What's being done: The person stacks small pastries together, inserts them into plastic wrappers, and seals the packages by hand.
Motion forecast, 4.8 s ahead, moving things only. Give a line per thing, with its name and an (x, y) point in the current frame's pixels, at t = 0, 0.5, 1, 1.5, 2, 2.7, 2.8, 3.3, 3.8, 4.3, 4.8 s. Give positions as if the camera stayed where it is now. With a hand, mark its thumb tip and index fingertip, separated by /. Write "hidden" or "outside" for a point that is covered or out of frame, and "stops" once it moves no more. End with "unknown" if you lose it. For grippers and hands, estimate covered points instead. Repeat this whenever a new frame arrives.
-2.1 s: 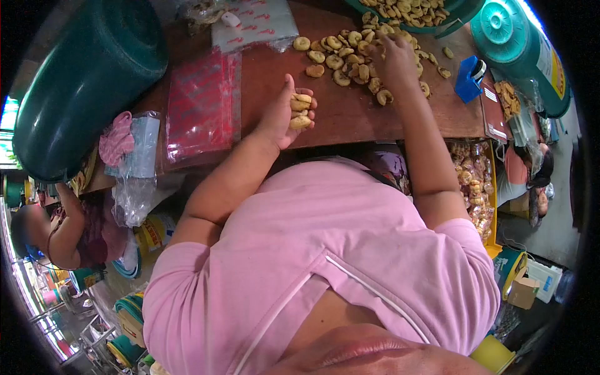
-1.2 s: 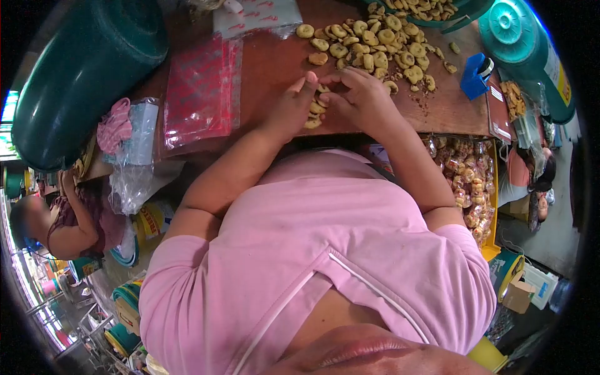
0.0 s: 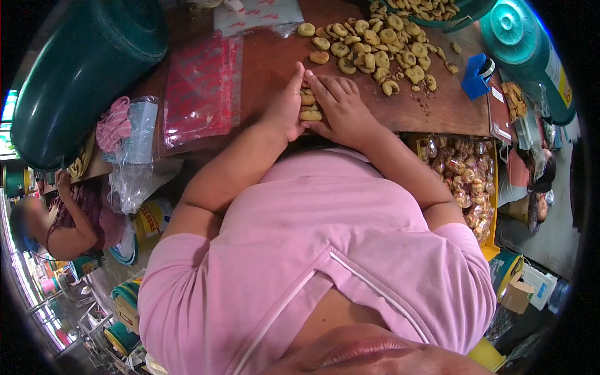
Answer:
stack of small round pastries: (309, 103) (318, 66) (348, 85) (356, 92) (352, 105) (350, 105) (350, 106) (349, 106) (353, 100) (344, 98) (322, 100)
clear plastic wrapper with red print: hidden hidden hidden hidden hidden hidden hidden (207, 87) (210, 91) (295, 101) (310, 105)
left hand: (293, 61)/(323, 77) (222, 92)/(211, 88) (208, 96)/(205, 94) (199, 93)/(199, 91) outside outside outside (200, 97)/(199, 97) (220, 59)/(226, 54) (311, 124)/(290, 80) (320, 121)/(329, 80)
right hand: (307, 123)/(309, 73) (313, 78)/(320, 45) (342, 96)/(349, 62) (350, 105)/(359, 69) (346, 120)/(359, 86) (344, 124)/(357, 90) (343, 123)/(356, 89) (344, 120)/(356, 90) (346, 114)/(362, 84) (335, 112)/(355, 73) (316, 119)/(330, 73)

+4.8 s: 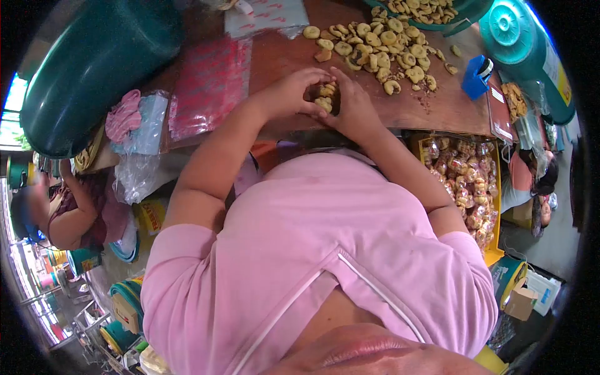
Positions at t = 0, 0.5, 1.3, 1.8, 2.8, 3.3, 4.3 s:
clear plastic wrapper with red print: (314, 101) (335, 106) (307, 97) (306, 92) (305, 95) (317, 96) (331, 107)
left hand: (324, 116)/(333, 78) (320, 112)/(335, 83) (314, 104)/(325, 70) (293, 97)/(290, 93) (300, 98)/(302, 89) (311, 94)/(301, 83) (333, 111)/(325, 85)
right hand: (320, 114)/(334, 70) (360, 126)/(365, 140) (316, 105)/(316, 95) (313, 98)/(314, 93) (309, 100)/(309, 91) (317, 116)/(313, 98) (349, 133)/(348, 124)

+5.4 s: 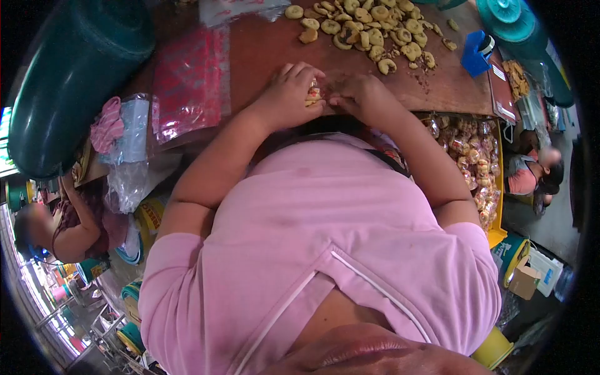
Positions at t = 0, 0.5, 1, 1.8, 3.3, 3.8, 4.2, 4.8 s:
stack of small round pastries: (313, 93) (316, 94) (318, 96) (323, 88) (399, 88) (356, 57) (299, 64) (290, 72)
clear plastic wrapper with red print: (320, 93) (320, 92) (320, 96) (323, 88) (399, 88) (356, 57) (299, 64) (290, 72)
left hand: (321, 103)/(319, 78) (324, 102)/(317, 77) (319, 102)/(314, 75) (303, 112)/(332, 88) (403, 107)/(405, 82) (355, 33)/(354, 42) (288, 37)/(295, 47) (279, 46)/(287, 55)
right hand: (338, 108)/(337, 98) (331, 78)/(324, 66) (335, 100)/(328, 90) (342, 102)/(338, 94) (491, 39)/(490, 41) (484, 46)/(489, 35) (486, 41)/(489, 37) (488, 39)/(491, 41)

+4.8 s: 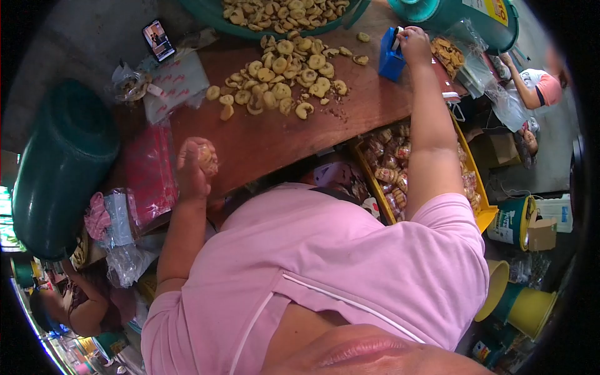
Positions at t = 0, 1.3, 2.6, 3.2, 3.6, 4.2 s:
stack of small round pastries: (206, 158) (197, 168) (238, 166) (335, 136) hidden hidden
clear plastic wrapper with red print: (206, 158) (197, 168) (238, 166) (335, 136) hidden hidden
left hand: (189, 142)/(202, 144) (177, 153)/(194, 153) (200, 139)/(241, 151) (274, 135)/(307, 126) (194, 142)/(200, 138) (200, 148)/(201, 148)
right hand: (397, 32)/(401, 32) (392, 62)/(393, 66) (247, 168)/(256, 152) (325, 161)/(336, 146) (454, 167)/(463, 166) (385, 61)/(405, 60)

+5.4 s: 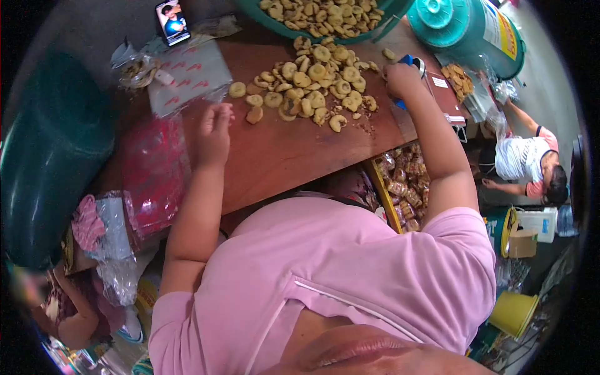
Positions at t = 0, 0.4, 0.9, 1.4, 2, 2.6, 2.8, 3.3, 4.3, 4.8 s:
stack of small round pastries: hidden hidden hidden hidden (216, 99) (244, 154) (237, 154) (242, 152) (246, 175) (232, 163)
left hand: (224, 107)/(229, 108) (228, 107)/(233, 108) (228, 106)/(232, 104) (233, 108)/(232, 103) (231, 97)/(226, 88) (224, 142)/(244, 142) (215, 143)/(237, 142) (224, 141)/(240, 139) (223, 143)/(249, 151) (204, 143)/(228, 147)
right hand: (393, 81)/(392, 76) (382, 57)/(382, 48) (381, 36)/(382, 29) (360, 54)/(362, 43) (297, 151)/(295, 138) (276, 135)/(275, 120) (300, 104)/(297, 94) (257, 165)/(251, 148) (255, 183)/(247, 160) (290, 155)/(289, 141)

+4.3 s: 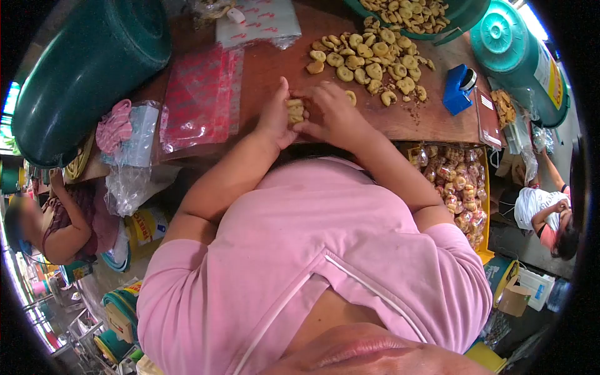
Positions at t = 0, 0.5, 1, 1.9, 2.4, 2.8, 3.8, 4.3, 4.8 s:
stack of small round pastries: (295, 112) (284, 100) (296, 106) (302, 117) (298, 115) (300, 113) (337, 101) stops
left hand: (281, 80)/(302, 94) (263, 74)/(284, 84) (284, 77)/(306, 90) (290, 82)/(312, 102) (283, 79)/(310, 97) (287, 80)/(314, 91) (198, 104)/(193, 105) (189, 107)/(184, 110) (183, 108)/(185, 110)
right hand: (304, 118)/(302, 94) (340, 109)/(343, 97) (302, 125)/(299, 110) (305, 101)/(308, 89) (305, 129)/(300, 91) (299, 132)/(300, 83) (333, 114)/(347, 77) stops

